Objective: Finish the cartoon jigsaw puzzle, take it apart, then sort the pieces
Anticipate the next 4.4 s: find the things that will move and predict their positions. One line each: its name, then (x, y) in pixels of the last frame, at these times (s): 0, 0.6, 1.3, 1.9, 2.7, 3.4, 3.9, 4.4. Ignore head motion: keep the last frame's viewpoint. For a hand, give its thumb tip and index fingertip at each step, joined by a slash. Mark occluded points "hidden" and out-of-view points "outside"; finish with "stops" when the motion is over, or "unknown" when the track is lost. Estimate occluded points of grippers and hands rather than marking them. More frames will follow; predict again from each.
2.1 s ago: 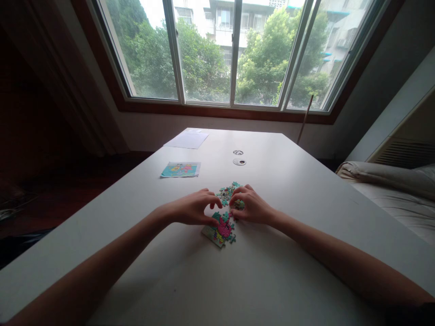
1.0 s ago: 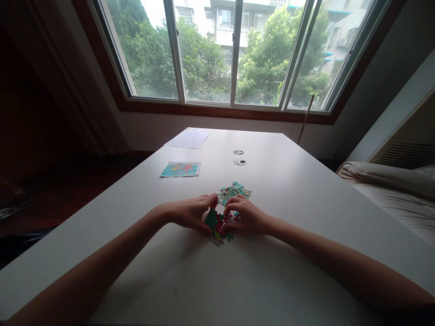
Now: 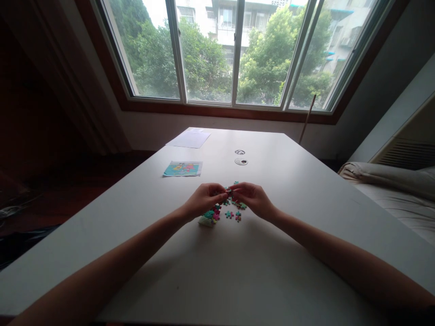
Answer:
assembled cartoon jigsaw section: (209, 217) (209, 217) (209, 217) (213, 214) (222, 207) (228, 193) stops
left hand: (231, 196)/(230, 198) (232, 198)/(231, 198) (230, 193)/(229, 192) (214, 207)/(214, 198) (222, 206)/(219, 203) (232, 194)/(230, 193) stops
right hand: (234, 196)/(230, 190) (233, 196)/(231, 194) (233, 198)/(232, 192) (224, 223)/(224, 214) (233, 201)/(228, 196) (235, 188)/(235, 193) (234, 191)/(236, 194) (235, 192)/(239, 198)

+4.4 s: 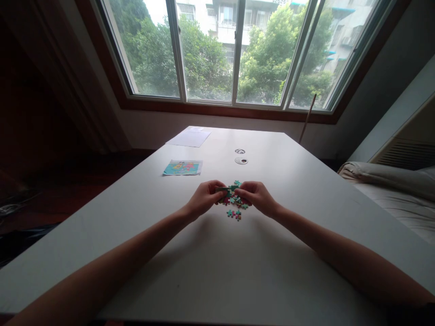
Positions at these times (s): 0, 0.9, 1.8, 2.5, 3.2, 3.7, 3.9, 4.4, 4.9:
right hand: (236, 191)/(240, 197) (241, 192)/(234, 189) (237, 184)/(238, 186) (236, 191)/(236, 189) (233, 196)/(233, 199) (238, 191)/(239, 194) (239, 188)/(241, 193) (235, 193)/(237, 192) (236, 192)/(242, 191)

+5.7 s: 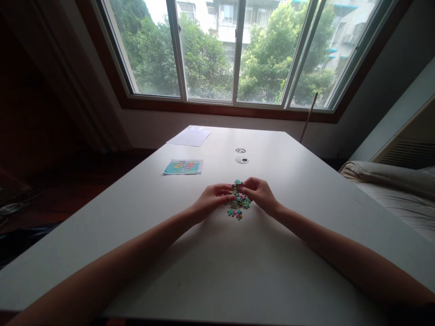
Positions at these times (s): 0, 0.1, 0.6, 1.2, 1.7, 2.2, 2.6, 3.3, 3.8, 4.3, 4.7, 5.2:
pile of colorful jigsaw pieces: (238, 201) (238, 201) (238, 201) (238, 197) (240, 200) (222, 194) (195, 195) (171, 196) (166, 194) (173, 195) stops
left hand: (236, 197)/(237, 191) (235, 193)/(236, 194) (230, 187)/(229, 195) (235, 218)/(228, 183) (249, 210)/(246, 183) (250, 204)/(253, 194) (218, 202)/(224, 195) (165, 204)/(159, 182) (153, 194)/(153, 176) (153, 193)/(153, 175) (175, 191)/(176, 173) (258, 202)/(247, 184)
right hand: (239, 189)/(244, 190) (237, 190)/(242, 190) (237, 188)/(236, 190) (248, 187)/(242, 178) (256, 172)/(249, 170) (256, 172)/(249, 174) (228, 208)/(224, 182) unknown

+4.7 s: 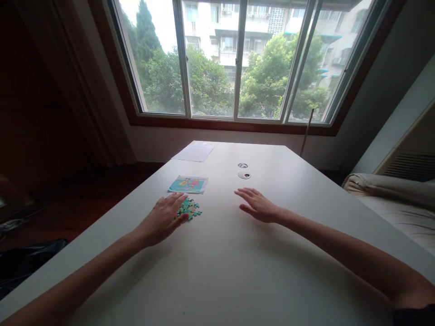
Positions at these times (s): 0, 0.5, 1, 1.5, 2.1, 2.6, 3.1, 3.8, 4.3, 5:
left hand: (188, 215)/(188, 197) (264, 225)/(253, 206) (264, 228)/(251, 207) unknown
right hand: (240, 206)/(235, 193) (275, 223)/(271, 203) (275, 229)/(272, 208) unknown

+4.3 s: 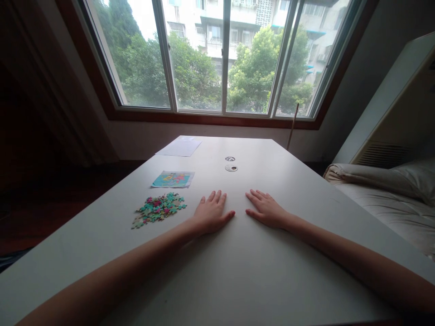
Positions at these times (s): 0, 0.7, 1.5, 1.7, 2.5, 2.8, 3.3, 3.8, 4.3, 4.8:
pile of colorful jigsaw pieces: (160, 209) (160, 208) (177, 215) (193, 216) (217, 223) (220, 219) stops
cartoon reference picture sheet: (173, 179) (173, 179) (173, 179) (173, 179) (173, 179) (167, 179) (211, 184) (216, 181) stops
left hand: (235, 211)/(226, 194) (142, 224)/(142, 200) (180, 227)/(179, 201) (195, 227)/(194, 201) (215, 198)/(214, 192) (195, 180)/(186, 180) (204, 195)/(206, 194) (201, 186)/(202, 180) (199, 185)/(201, 179) (197, 183)/(199, 178)
right hand: (247, 211)/(246, 194) (187, 212)/(184, 196) (182, 221)/(179, 204) (198, 223)/(194, 205) (227, 222)/(219, 211) (230, 209)/(224, 202) (232, 188)/(226, 184) (229, 188)/(223, 184) (232, 183)/(229, 185) (229, 183)/(227, 183)

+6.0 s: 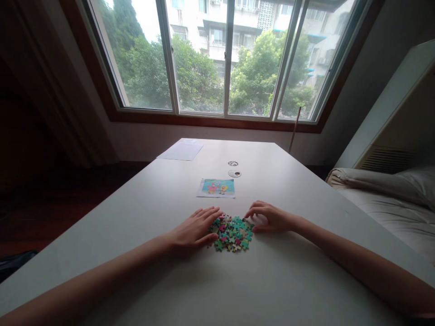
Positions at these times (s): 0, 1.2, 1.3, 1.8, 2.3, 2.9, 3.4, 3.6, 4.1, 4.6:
pile of colorful jigsaw pieces: (230, 233) (223, 239) stops
single green jigsaw piece: hidden hidden hidden (235, 204) (235, 196) (238, 198) stops
left hand: (218, 237)/(225, 213) (228, 226)/(234, 224) (228, 226)/(233, 224) (232, 204)/(232, 208) (235, 200)/(235, 204) (235, 202)/(236, 195) (235, 199)/(234, 195) (235, 200)/(234, 195) (236, 206)/(238, 199) (236, 204)/(236, 196)
right hand: (255, 231)/(246, 220) (245, 236)/(240, 229) (243, 237)/(240, 229) (237, 206)/(235, 202) (240, 202)/(237, 195) (243, 201)/(241, 195) (240, 203)/(239, 201) (241, 200)/(240, 200) (242, 204)/(241, 204) (245, 201)/(243, 200)

